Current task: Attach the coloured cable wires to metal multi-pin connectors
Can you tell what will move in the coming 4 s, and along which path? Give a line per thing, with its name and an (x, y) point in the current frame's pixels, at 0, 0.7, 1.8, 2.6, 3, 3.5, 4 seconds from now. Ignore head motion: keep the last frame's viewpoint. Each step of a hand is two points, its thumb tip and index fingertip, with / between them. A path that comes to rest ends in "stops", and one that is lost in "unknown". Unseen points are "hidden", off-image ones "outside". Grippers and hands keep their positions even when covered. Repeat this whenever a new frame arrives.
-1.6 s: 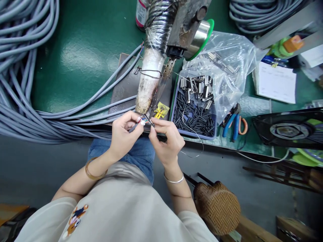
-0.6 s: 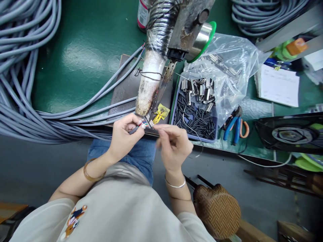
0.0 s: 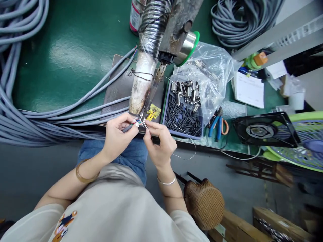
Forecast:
thin silver solder wire: (194, 143) (191, 141) (187, 139) (188, 139) (191, 140) (188, 139) (186, 139)

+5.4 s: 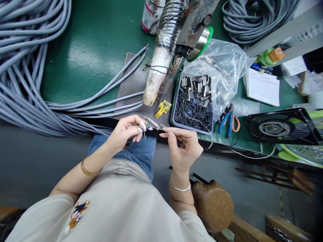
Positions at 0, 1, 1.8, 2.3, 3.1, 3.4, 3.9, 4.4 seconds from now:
grey cable with coloured wires: (135, 132) (139, 121) (142, 117) (142, 120) (138, 124) (141, 121) (141, 118) (142, 126)
metal multi-pin connector: (152, 123) (154, 116) (157, 112) (156, 114) (152, 115) (155, 113) (155, 112) (156, 118)
thin silver solder wire: (211, 142) (203, 134) (201, 130) (201, 129) (201, 133) (204, 133) (203, 128) (204, 131)
left hand: (145, 131)/(144, 129) (156, 121)/(147, 121) (153, 113)/(149, 115) (154, 118)/(152, 119) (153, 122)/(152, 123) (150, 118)/(153, 119) (151, 115)/(152, 118) (153, 124)/(156, 126)
right hand: (167, 133)/(169, 133) (159, 126)/(157, 128) (159, 120)/(161, 122) (161, 121)/(162, 123) (158, 125)/(158, 126) (159, 122)/(159, 123) (158, 119)/(158, 120) (161, 123)/(161, 124)

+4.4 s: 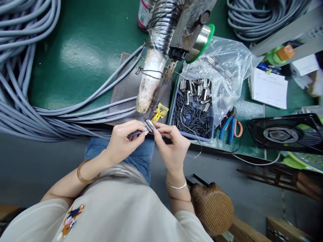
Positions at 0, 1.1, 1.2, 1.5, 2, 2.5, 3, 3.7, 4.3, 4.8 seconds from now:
grey cable with coloured wires: (134, 134) (126, 143) (128, 143) (127, 146) (120, 142) (114, 117) (131, 138) (129, 144) (130, 143) (131, 139)
metal multi-pin connector: (149, 126) (144, 133) (146, 133) (145, 137) (138, 135) (129, 109) (148, 128) (147, 130) (143, 132) (144, 130)
thin silver solder wire: (200, 143) (201, 155) (225, 161) (217, 162) (257, 144) (264, 145) (202, 156) (206, 155) (201, 155) (198, 152)
small black heat-shrink sleeve: hidden hidden hidden hidden hidden (185, 114) (153, 139) (143, 141) hidden hidden
left hand: (145, 132)/(149, 135) (136, 145)/(141, 139) (137, 147)/(143, 140) (136, 150)/(142, 145) (128, 147)/(134, 143) (122, 120)/(129, 116) (139, 136)/(142, 136) (136, 142)/(142, 133) (141, 141)/(142, 144) (143, 137)/(142, 139)
right hand: (154, 131)/(155, 133) (169, 140)/(165, 142) (146, 149)/(147, 150) (141, 148)/(145, 152) (184, 139)/(181, 143) (184, 114)/(185, 115) (162, 140)/(159, 138) (145, 140)/(145, 146) (152, 148)/(151, 150) (152, 136)/(150, 139)

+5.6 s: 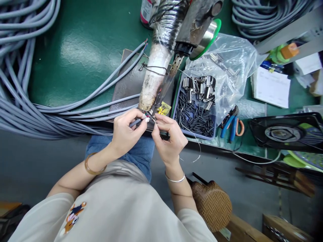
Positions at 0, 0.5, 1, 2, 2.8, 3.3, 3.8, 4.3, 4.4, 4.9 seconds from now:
grey cable with coloured wires: (135, 122) (135, 123) (135, 122) (136, 155) hidden hidden hidden hidden hidden hidden
metal multi-pin connector: (151, 117) (151, 117) (151, 115) (151, 151) hidden hidden hidden hidden hidden hidden
thin silver solder wire: (199, 143) (200, 141) (200, 138) (217, 142) (195, 152) (199, 152) (218, 150) (198, 145) (198, 145) (194, 143)
grey cable with coloured wires: hidden hidden hidden hidden (104, 87) (126, 142) (129, 143) (137, 132) (137, 133) (136, 137)
left hand: (145, 120)/(144, 123) (145, 121)/(145, 124) (147, 119)/(145, 123) (144, 156)/(148, 158) (107, 90)/(110, 90) (124, 146)/(128, 141) (130, 150)/(134, 151) (145, 134)/(143, 135) (145, 134)/(144, 139) (143, 140)/(140, 143)
right hand: (155, 125)/(154, 129) (154, 124)/(154, 128) (153, 124)/(152, 125) (197, 153)/(201, 146) (173, 164)/(169, 167) (184, 163)/(180, 163) (186, 149)/(177, 145) (153, 132)/(149, 131) (153, 132)/(148, 131) (152, 131)/(149, 134)

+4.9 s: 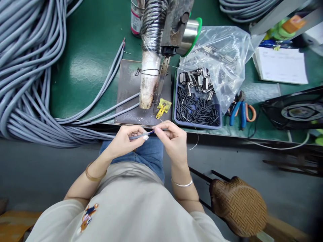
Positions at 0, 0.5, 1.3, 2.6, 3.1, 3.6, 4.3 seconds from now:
grey cable with coloured wires: (141, 135) (144, 155) (142, 131) (143, 133) (144, 133) (145, 134) (141, 130)
left hand: (148, 137)/(147, 140) (149, 164)/(150, 163) (150, 131)/(147, 132) (149, 134)/(150, 132) (149, 133)/(153, 133) (149, 134)/(153, 133) (149, 131)/(150, 128)
right hand: (155, 127)/(153, 131) (203, 139)/(191, 138) (155, 129)/(152, 131) (154, 129)/(154, 130) (154, 128)/(155, 130) (154, 128)/(155, 130) (149, 135)/(148, 135)

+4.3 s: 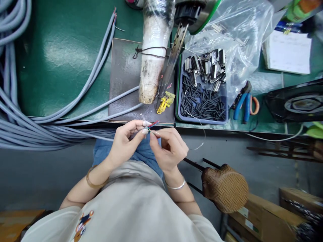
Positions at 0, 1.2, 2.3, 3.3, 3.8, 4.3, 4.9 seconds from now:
grey cable with coloured wires: (141, 130) (143, 129) (143, 128) (142, 128) (143, 129) (142, 126) (109, 141)
left hand: (151, 130)/(152, 126) (156, 131)/(152, 130) (155, 131)/(151, 131) (151, 128)/(149, 130) (155, 130)/(150, 131) (152, 126)/(146, 127) (110, 145)/(110, 140)
right hand: (151, 134)/(149, 135) (155, 126)/(153, 127) (153, 129)/(152, 130) (170, 126)/(161, 132) (154, 130)/(152, 133) (164, 130)/(157, 131) (165, 140)/(163, 130)

